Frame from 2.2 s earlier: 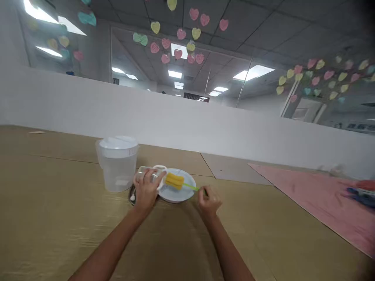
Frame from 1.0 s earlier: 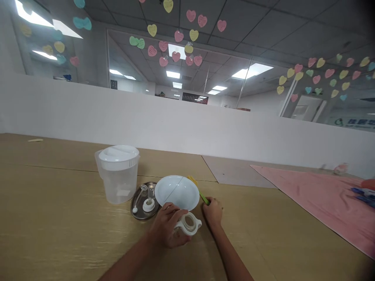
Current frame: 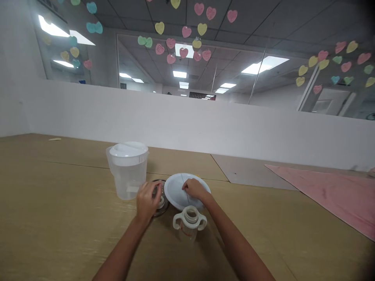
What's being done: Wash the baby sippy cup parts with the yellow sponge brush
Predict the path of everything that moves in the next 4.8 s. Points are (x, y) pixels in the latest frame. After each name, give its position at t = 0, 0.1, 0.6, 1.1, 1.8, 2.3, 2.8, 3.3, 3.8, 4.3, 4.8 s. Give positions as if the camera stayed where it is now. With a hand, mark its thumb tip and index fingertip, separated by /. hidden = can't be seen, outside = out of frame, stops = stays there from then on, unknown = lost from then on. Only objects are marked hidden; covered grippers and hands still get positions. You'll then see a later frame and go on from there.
thin wire straw brush: (186, 193) (188, 192) (188, 182) (190, 158) (220, 139) (221, 140) (211, 141) (207, 139) (204, 149) (206, 161) (212, 165)
weighted straw with round valve disc: hidden hidden hidden (168, 173) (190, 163) (193, 161) (187, 163) (188, 163) (191, 164) (194, 168) (195, 166)
left hand: (161, 187)/(162, 185) (155, 186)/(157, 186) (149, 193)/(152, 195) (165, 178)/(167, 175) (191, 164)/(191, 164) (193, 164)/(195, 165) (188, 164)/(187, 170) (188, 165)/(189, 169) (192, 168)/(192, 173) (193, 170)/(194, 177) (197, 168)/(203, 169)
right hand: (188, 189)/(183, 191) (189, 187)/(183, 188) (190, 179)/(183, 179) (193, 169)/(187, 163) (205, 155)/(203, 155) (208, 153)/(207, 151) (202, 152)/(201, 152) (200, 153)/(197, 152) (197, 161)/(195, 160) (223, 141)/(222, 165) (199, 146)/(201, 164)

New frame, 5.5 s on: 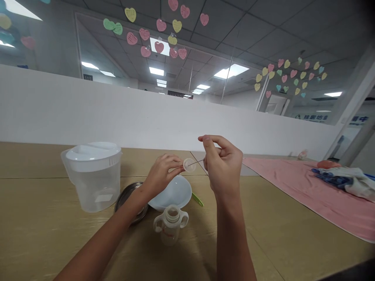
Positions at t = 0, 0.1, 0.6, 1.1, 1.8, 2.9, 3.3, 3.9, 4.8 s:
thin wire straw brush: (198, 162) (199, 161) (198, 162) (204, 161) (167, 187) (161, 191) stops
weighted straw with round valve disc: (189, 165) (190, 165) (186, 166) (167, 182) (173, 174) (178, 188) (172, 211) hidden hidden
white screw collar with spout: (138, 207) (138, 207) (138, 207) (138, 207) (138, 207) (137, 206) (134, 196) (129, 195) (169, 200)
left hand: (185, 168)/(188, 170) (185, 168)/(189, 169) (179, 168)/(180, 170) (158, 179)/(160, 184) (170, 174)/(172, 178) (141, 201)/(142, 201) (132, 192)/(131, 196) (127, 190)/(127, 193) (162, 227)/(163, 209)
right hand: (205, 136)/(199, 142) (206, 136)/(200, 142) (222, 138)/(214, 142) (235, 140)/(228, 137) (171, 162)/(171, 169) (176, 182)/(172, 183) (168, 204)/(175, 198) (124, 200)/(134, 198) (165, 203)/(172, 191)

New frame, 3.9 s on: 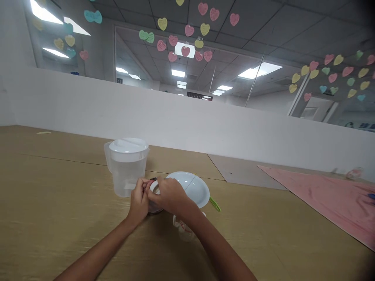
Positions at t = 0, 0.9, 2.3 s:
clear sippy cup with white handles: (186, 229) (184, 221) (173, 223)
white screw collar with spout: (155, 187) (191, 198) (183, 212)
left hand: (153, 183)/(152, 185) (181, 223)/(182, 207) (178, 224)/(178, 201)
right hand: (150, 191)/(158, 191) (186, 201)/(192, 191) (180, 237)/(179, 223)

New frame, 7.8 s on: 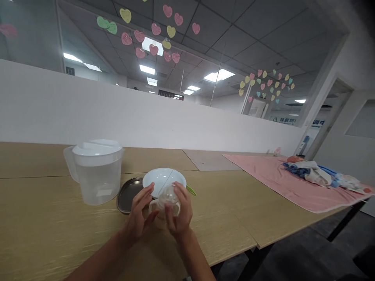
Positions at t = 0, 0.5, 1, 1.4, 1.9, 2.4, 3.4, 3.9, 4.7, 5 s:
white screw collar with spout: (165, 199) (164, 198) (162, 195) (161, 197) (161, 201) (163, 201) (162, 196) (164, 196) (163, 191) (167, 190)
clear dome cap: (168, 196) (166, 195) (166, 194) (164, 194) (171, 189) (175, 186) (174, 190) hidden hidden hidden
right hand: (168, 205)/(172, 189) (163, 199)/(167, 186) (161, 198)/(165, 185) (162, 205)/(167, 185) (169, 196)/(178, 179) (173, 195)/(183, 183) (179, 185)/(177, 183) (159, 202)/(163, 193) (162, 202)/(166, 185) (167, 198)/(173, 185)

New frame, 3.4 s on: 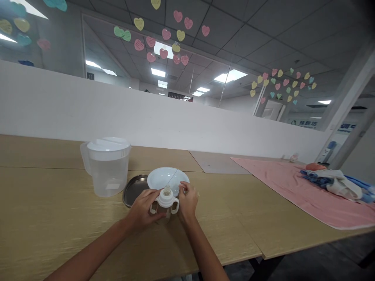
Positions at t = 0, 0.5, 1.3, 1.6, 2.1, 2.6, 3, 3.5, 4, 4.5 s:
weighted straw with round valve disc: hidden hidden hidden hidden (186, 189) (195, 188) (188, 183) (174, 187) hidden hidden
white screw collar with spout: (166, 195) (168, 195) (167, 190) (171, 189) (196, 180) (206, 184) (198, 182) (180, 184) stops
clear dome cap: (177, 190) hidden hidden hidden (170, 182) stops
right hand: (183, 185)/(181, 183) (162, 199)/(166, 191) (164, 199)/(169, 183) (169, 196)/(175, 184) (190, 182)/(200, 178) (202, 181)/(211, 184) (193, 180)/(201, 183) (182, 186)/(184, 178) (184, 189)/(181, 183) (183, 187)/(185, 187)

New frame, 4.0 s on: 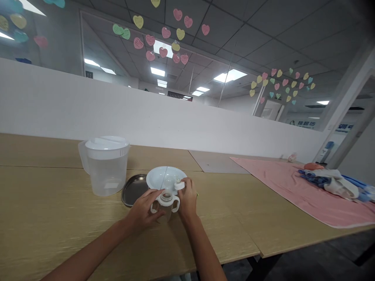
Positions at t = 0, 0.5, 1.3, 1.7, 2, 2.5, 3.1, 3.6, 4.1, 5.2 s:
white screw collar with spout: (180, 185) (181, 185) (184, 183) (183, 181) (187, 179) (190, 183) (188, 181) (190, 178) (189, 182) (187, 182)
right hand: (183, 188)/(180, 182) (182, 186)/(184, 186) (182, 183)/(186, 185) (179, 185)/(184, 182) (183, 183)/(188, 183) (187, 184)/(190, 186) (188, 183)/(189, 177) (189, 182)/(192, 173) (188, 181)/(195, 173) (185, 183)/(185, 179)

